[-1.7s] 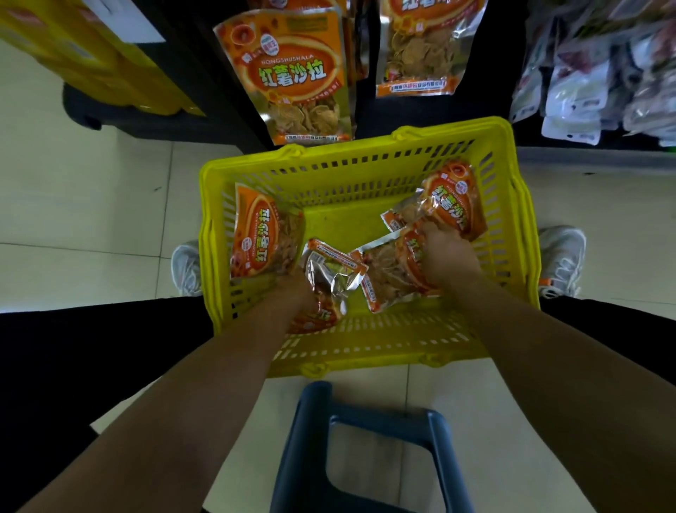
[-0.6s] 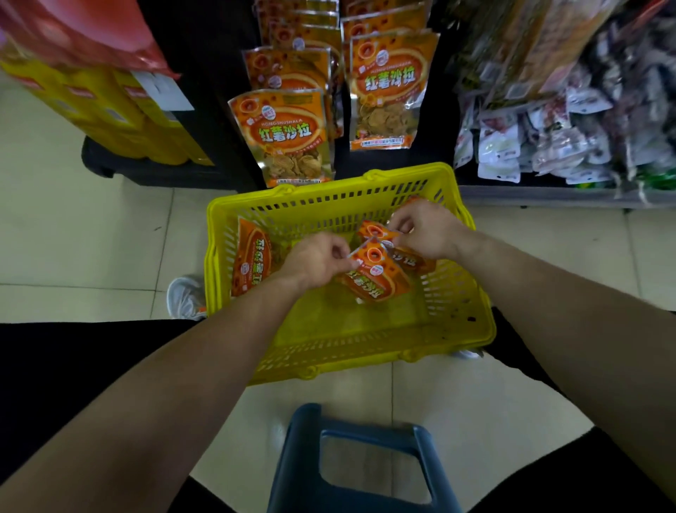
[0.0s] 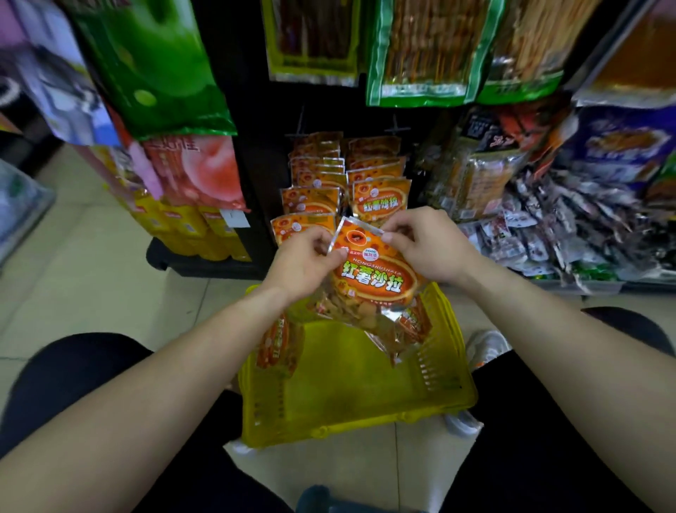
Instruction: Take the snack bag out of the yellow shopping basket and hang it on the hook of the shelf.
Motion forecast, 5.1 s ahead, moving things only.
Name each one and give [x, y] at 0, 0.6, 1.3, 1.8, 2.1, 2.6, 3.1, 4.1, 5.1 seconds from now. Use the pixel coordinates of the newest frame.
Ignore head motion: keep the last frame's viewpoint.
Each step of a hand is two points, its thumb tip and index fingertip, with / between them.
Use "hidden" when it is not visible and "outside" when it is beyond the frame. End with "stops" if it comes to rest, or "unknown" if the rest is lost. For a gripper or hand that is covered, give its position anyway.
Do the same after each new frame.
orange snack bag: [367, 275] [360, 245] [359, 243] [360, 246] [364, 253] [389, 220] [377, 230] [379, 221] [382, 223]
left hand: [346, 251]/[334, 250] [329, 208]/[334, 209] [330, 202]/[331, 203] [336, 208]/[331, 219] [348, 219]/[341, 229] [350, 259]/[343, 243] [384, 252]/[380, 243] [381, 250]/[377, 230] [249, 322]/[249, 316]
right hand: [381, 234]/[380, 240] [379, 220]/[381, 208] [381, 209]/[380, 202] [384, 219]/[378, 210] [369, 229]/[373, 228] [392, 200]/[392, 191] [381, 213]/[379, 208] [392, 208]/[389, 186] [281, 335]/[269, 306]

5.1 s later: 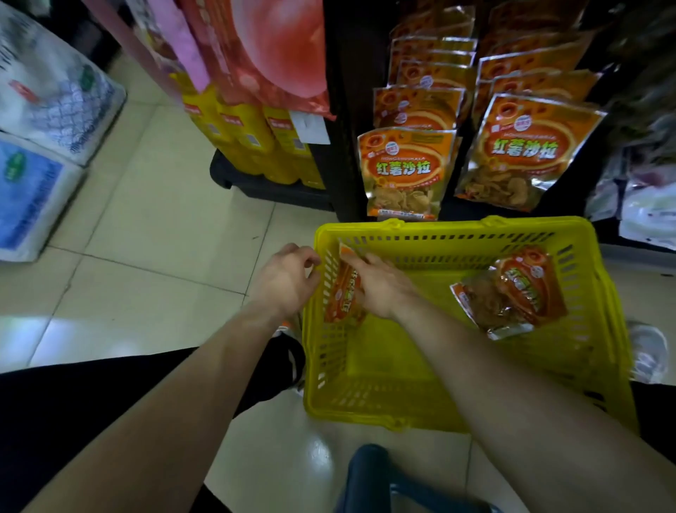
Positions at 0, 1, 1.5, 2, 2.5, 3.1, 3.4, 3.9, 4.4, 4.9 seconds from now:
orange snack bag: [346, 289] [428, 303] [434, 295] [418, 295] [387, 289] [388, 285] [408, 286] [441, 218] [442, 237] hidden
orange snack bag: [510, 293] [512, 282] [487, 297] [490, 305] [437, 314] [430, 317] [463, 286] [564, 297] [497, 274] [509, 252]
left hand: [318, 272]/[319, 263] [431, 293]/[429, 294] [432, 288]/[429, 286] [413, 284]/[411, 286] [397, 283]/[396, 282] [395, 279]/[395, 279] [406, 279]/[405, 280] [455, 217]/[463, 206] [507, 211]/[535, 229] [595, 198]/[552, 190]
right hand: [354, 292]/[343, 252] [486, 295]/[499, 268] [499, 297]/[537, 276] [480, 317]/[498, 300] [444, 333]/[444, 311] [468, 307]/[480, 296] [477, 279]/[475, 280] [622, 282]/[620, 264] [564, 247]/[604, 231] [552, 193]/[631, 153]

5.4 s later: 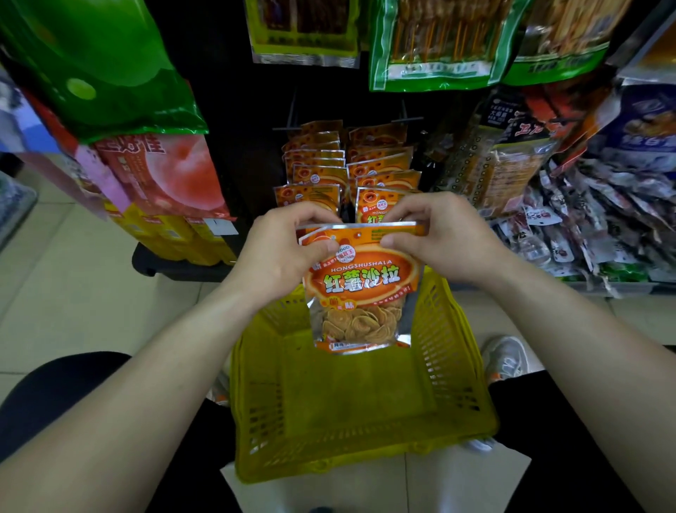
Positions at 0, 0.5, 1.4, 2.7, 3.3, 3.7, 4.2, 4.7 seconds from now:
orange snack bag: [360, 286] [368, 286] [379, 307] [390, 233] [388, 234] [383, 239] [379, 243] [378, 247]
left hand: [343, 241]/[342, 223] [354, 236]/[347, 223] [370, 269]/[366, 263] [374, 271]/[380, 270] [389, 265]/[394, 258] [383, 268]/[388, 261] [385, 271]/[387, 262] [380, 270]/[380, 255]
right hand: [379, 240]/[383, 227] [390, 236]/[392, 225] [381, 278]/[388, 276] [389, 212]/[389, 203] [391, 210]/[390, 203] [386, 217]/[382, 207] [381, 221]/[377, 211] [379, 237]/[379, 204]

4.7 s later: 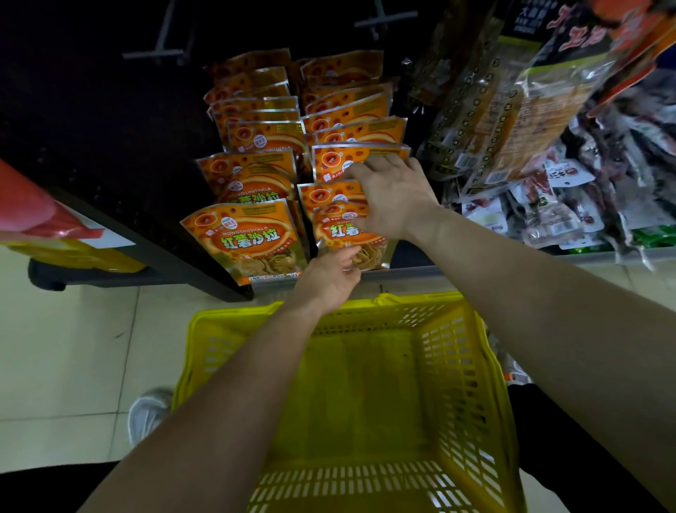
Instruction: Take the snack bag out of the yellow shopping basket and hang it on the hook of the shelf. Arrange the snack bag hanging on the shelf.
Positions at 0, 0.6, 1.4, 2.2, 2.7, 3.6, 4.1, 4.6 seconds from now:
orange snack bag: [330, 195] [342, 191] [348, 188] [330, 183] stops
orange snack bag: [250, 241] [250, 241] [250, 241] [252, 235] [256, 228] [260, 238] [262, 227] [263, 228]
left hand: [359, 266]/[357, 243] [359, 264]/[348, 219] [353, 271]/[346, 230] [288, 285]/[269, 228] [292, 280]/[278, 228] [278, 216]/[239, 139] [276, 198]/[232, 133] [277, 211]/[237, 133]
right hand: [352, 223]/[350, 174] [375, 219]/[383, 174] [384, 213]/[402, 157] [351, 276]/[343, 219] [344, 278]/[339, 221] [277, 126]/[277, 102] unknown

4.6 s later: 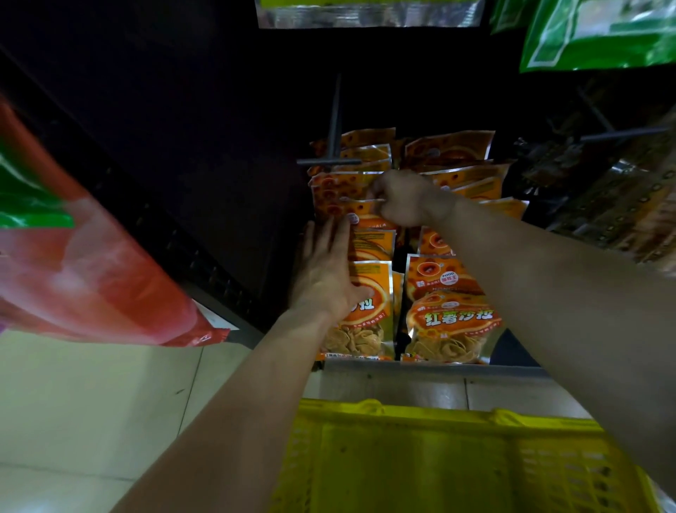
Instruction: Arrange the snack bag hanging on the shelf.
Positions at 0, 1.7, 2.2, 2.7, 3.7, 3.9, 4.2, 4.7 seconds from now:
orange snack bag: [438, 275] [438, 275] [438, 275] [438, 275] [438, 275] [438, 275] [452, 267] [476, 253]
orange snack bag: [452, 325] [452, 325] [452, 325] [452, 325] [453, 313] [450, 309] [455, 291] [453, 307]
orange snack bag: [357, 309] [348, 305] [353, 294] [354, 304] [369, 305] stops
left hand: [371, 290]/[342, 208] [387, 341]/[331, 305] [400, 321]/[340, 290] [373, 335]/[341, 300] [480, 380]/[462, 321] [475, 380]/[459, 318] [488, 360]/[461, 303] [477, 371]/[458, 312]

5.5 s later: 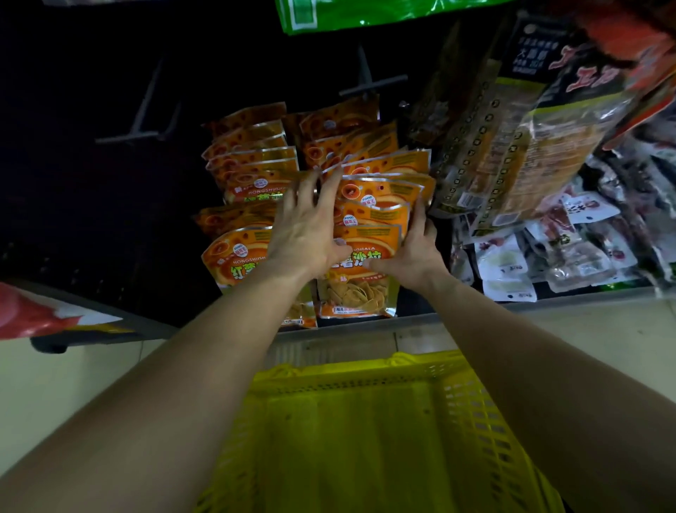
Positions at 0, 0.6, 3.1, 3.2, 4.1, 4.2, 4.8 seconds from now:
orange snack bag: [370, 216] [355, 218] [347, 224] [347, 224] [365, 212] stops
orange snack bag: [359, 269] [347, 274] stops
left hand: [350, 251]/[334, 168] [335, 250]/[310, 156] unknown
right hand: [362, 264]/[421, 195] [350, 268]/[402, 203] [342, 189]/[371, 130] [334, 194]/[374, 121] [351, 289]/[403, 223] [351, 285]/[401, 220] [351, 293]/[403, 223]

